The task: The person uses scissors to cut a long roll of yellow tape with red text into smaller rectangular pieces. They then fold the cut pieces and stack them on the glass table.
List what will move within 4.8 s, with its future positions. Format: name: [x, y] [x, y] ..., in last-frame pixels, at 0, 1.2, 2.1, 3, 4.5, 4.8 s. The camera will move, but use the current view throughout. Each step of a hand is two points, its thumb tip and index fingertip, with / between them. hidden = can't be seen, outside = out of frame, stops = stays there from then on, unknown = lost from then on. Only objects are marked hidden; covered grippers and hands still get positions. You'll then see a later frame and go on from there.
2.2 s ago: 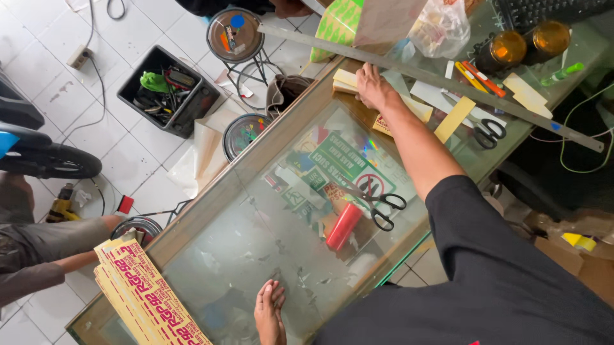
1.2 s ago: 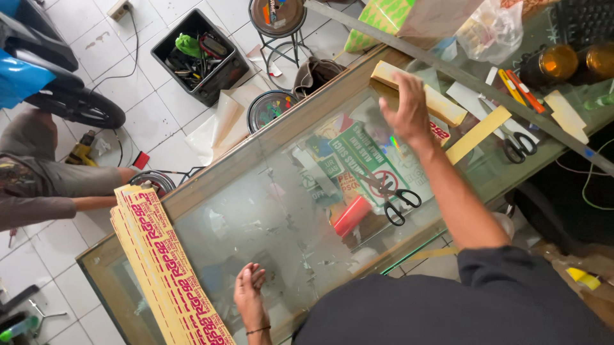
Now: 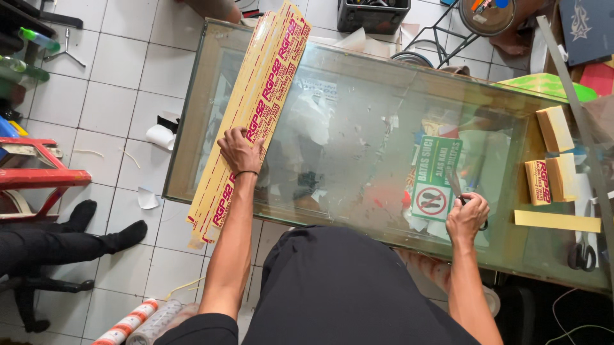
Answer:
black-handled scissors: [459, 194] [390, 249] [380, 244] [367, 238] stops
yellow sticker strip with red text: [266, 113] [289, 190] [330, 199] [340, 204] [334, 216] [335, 216]
left hand: [261, 139]/[245, 132] [286, 186]/[299, 187] [332, 202]/[335, 202] [341, 208]/[344, 207] [344, 210]/[346, 224] [345, 211]/[347, 224]
right hand: [457, 200]/[465, 196] [394, 277]/[391, 233] [377, 270]/[376, 246] [361, 250]/[363, 239] [367, 251]/[364, 235] [367, 250]/[364, 237]

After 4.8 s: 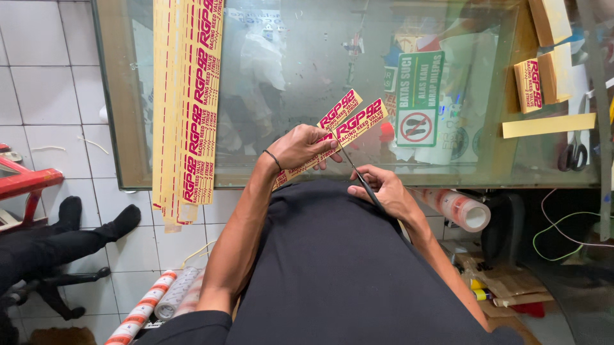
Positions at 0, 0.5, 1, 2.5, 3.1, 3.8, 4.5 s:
black-handled scissors: [359, 176] [359, 177] [390, 121] [363, 176] [357, 174] [402, 132] [362, 179]
left hand: [341, 142]/[339, 158] [340, 145]/[340, 160] [342, 164]/[344, 163] [345, 146]/[351, 163] [344, 149]/[344, 167] [336, 149]/[338, 154] [342, 150]/[345, 165]
right hand: [352, 190]/[352, 178] [350, 192]/[352, 182] [364, 134]/[376, 116] [353, 190]/[355, 174] [347, 187]/[348, 177] [379, 143]/[386, 131] [355, 195]/[356, 179]

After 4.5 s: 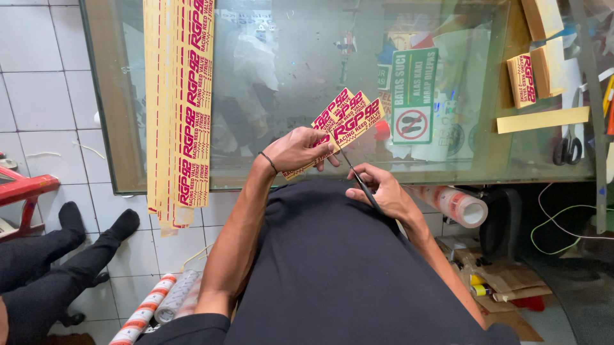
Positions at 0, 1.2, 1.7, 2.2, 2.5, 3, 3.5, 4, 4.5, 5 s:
black-handled scissors: [357, 177] [367, 162] [368, 163] [365, 164] [361, 134] [387, 118] [369, 182] [363, 180] [364, 181] [409, 127]
yellow sticker strip with red text: hidden [189, 95] [186, 94] [199, 114] [300, 161] [332, 146] [332, 135] [328, 147] [330, 143] [329, 161]
left hand: [335, 148]/[339, 164] [288, 100]/[262, 79] [195, 100]/[179, 99] [207, 146]/[204, 124] [281, 202]/[300, 178] [336, 167]/[337, 171] [339, 136]/[338, 144] [343, 146]/[339, 157] [343, 146]/[341, 158] [340, 165]/[343, 167]
right hand: [350, 193]/[351, 178] [356, 175]/[358, 166] [356, 174]/[359, 165] [353, 178]/[356, 167] [344, 147]/[341, 134] [352, 130]/[372, 119] [360, 204]/[360, 186] [355, 194]/[355, 180] [354, 192]/[355, 184] [379, 136]/[396, 123]

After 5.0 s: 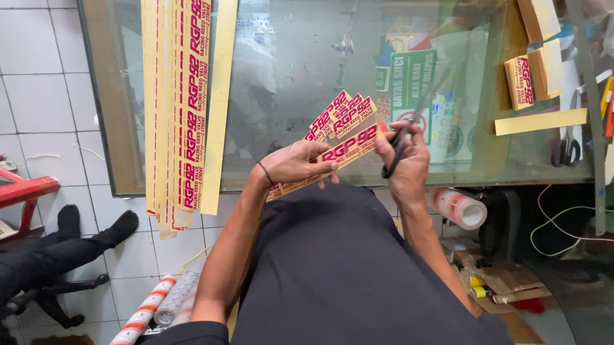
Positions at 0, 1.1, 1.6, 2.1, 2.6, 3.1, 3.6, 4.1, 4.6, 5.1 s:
black-handled scissors: [405, 129] [359, 181] [367, 169] [419, 139] [359, 181] [358, 181] [371, 153] [396, 161] [358, 180] [358, 181]
yellow sticker strip with red text: [324, 163] [316, 156] [304, 169] [319, 149] [330, 147] [327, 148] [313, 170] [333, 134] [340, 140] [339, 141]
left hand: [336, 167]/[339, 169] [340, 151]/[338, 166] [341, 155]/[344, 156] [327, 150]/[326, 162] [341, 152]/[340, 168] [340, 153]/[339, 168] [334, 165]/[349, 150] [335, 145]/[333, 159] [342, 152]/[338, 169] [342, 153]/[339, 170]
right hand: [375, 138]/[392, 124] [352, 198]/[352, 186] [348, 188]/[352, 165] [398, 149]/[403, 141] [351, 201]/[350, 184] [351, 198]/[350, 187] [346, 178]/[356, 153] [377, 180]/[378, 163] [348, 198]/[349, 182] [348, 195]/[350, 187]

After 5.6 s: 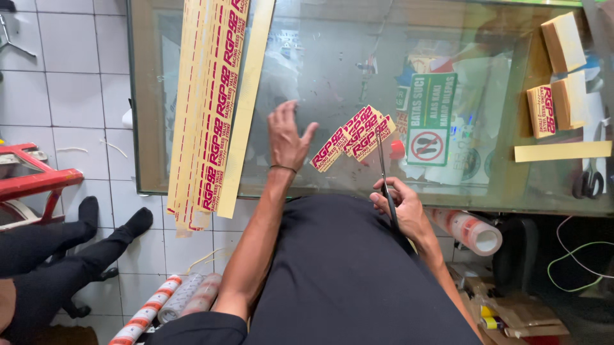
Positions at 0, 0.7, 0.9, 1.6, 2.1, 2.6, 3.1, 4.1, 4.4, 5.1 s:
black-handled scissors: [385, 182] [384, 179] [382, 182] [380, 167] [401, 140] [400, 189] [371, 194] [385, 179] [450, 147] [374, 194]
yellow sticker strip with red text: [246, 101] [249, 88] [250, 91] [313, 156] [349, 188] [346, 150] [373, 156] [351, 178] [371, 171] [369, 159]
left hand: [313, 123]/[294, 103] [251, 114]/[242, 104] [248, 114]/[239, 100] [299, 174]/[315, 149] [327, 191]/[344, 174] [326, 148]/[338, 148] [359, 159]/[357, 167] [352, 179]/[361, 167] [347, 177]/[348, 187] [357, 160]/[356, 172]
right hand: [371, 196]/[373, 186] [371, 194]/[373, 184] [370, 196]/[372, 185] [361, 181]/[363, 165] [373, 160]/[379, 140] [386, 207]/[389, 187] [361, 211]/[362, 194] [360, 195]/[369, 171] [417, 151]/[431, 142] [365, 209]/[364, 195]

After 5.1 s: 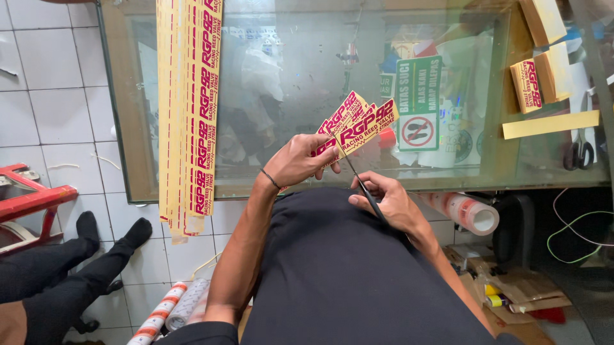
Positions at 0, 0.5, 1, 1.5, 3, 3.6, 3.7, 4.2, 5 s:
black-handled scissors: [361, 184] [361, 184] [384, 147] [373, 189] [411, 159] [362, 185] [361, 184] [360, 184] [381, 169]
yellow sticker strip with red text: [334, 147] [333, 146] [324, 172] [334, 147] [333, 143] [342, 147] [343, 148] [342, 143] hidden
left hand: [339, 151]/[340, 163] [339, 150]/[342, 165] [345, 176]/[345, 170] [339, 150]/[335, 164] [334, 150]/[336, 159] [341, 154]/[340, 168] [341, 154]/[340, 168] [342, 153]/[341, 168] [217, 121]/[195, 111]
right hand: [354, 200]/[352, 186] [353, 200]/[353, 190] [359, 159]/[370, 142] [361, 211]/[361, 191] [389, 179]/[394, 160] [354, 203]/[353, 186] [353, 202]/[353, 186] [352, 199]/[353, 189] [368, 183]/[368, 171]

